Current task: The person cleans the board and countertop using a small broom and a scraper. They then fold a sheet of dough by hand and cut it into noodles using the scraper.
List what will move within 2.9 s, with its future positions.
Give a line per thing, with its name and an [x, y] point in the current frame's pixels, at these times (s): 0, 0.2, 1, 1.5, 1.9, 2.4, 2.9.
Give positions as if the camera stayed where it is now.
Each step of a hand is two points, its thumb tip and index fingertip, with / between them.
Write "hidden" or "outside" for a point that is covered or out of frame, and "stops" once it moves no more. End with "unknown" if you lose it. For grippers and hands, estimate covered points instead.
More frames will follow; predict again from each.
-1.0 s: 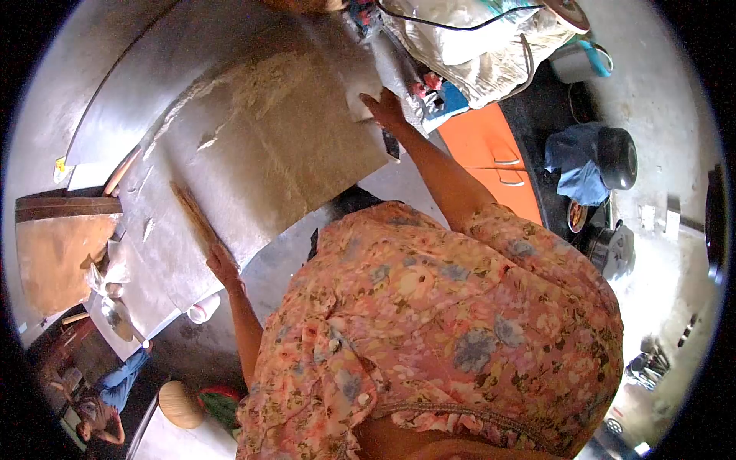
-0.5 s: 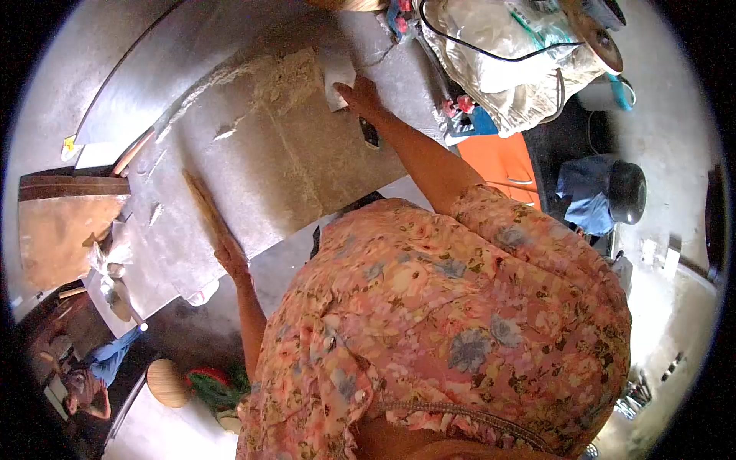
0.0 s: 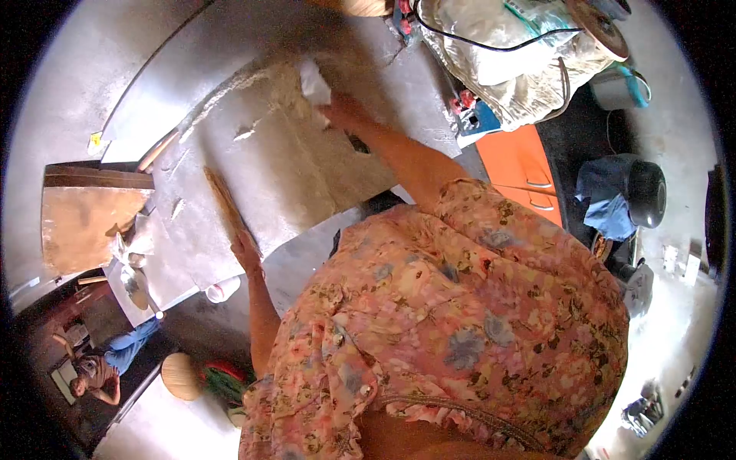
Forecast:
small straw hand broom: [227, 208] [227, 208] [227, 208] [226, 208] [224, 209] [226, 208] [209, 218]
cleaver-style metal scraper with a black handle: [320, 92] [303, 106] [326, 79] [295, 77] [282, 90] [322, 86] [366, 99]
left hand: [240, 233]/[244, 233] [240, 233]/[245, 234] [243, 235]/[247, 235] [246, 236]/[243, 234] [240, 236]/[241, 233] [245, 235]/[244, 233] [232, 244]/[226, 244]
right hand: [312, 107]/[327, 98] [308, 123]/[320, 112] [317, 78]/[334, 64] [289, 80]/[301, 61] [291, 103]/[298, 86] [321, 97]/[337, 83] [368, 121]/[368, 95]

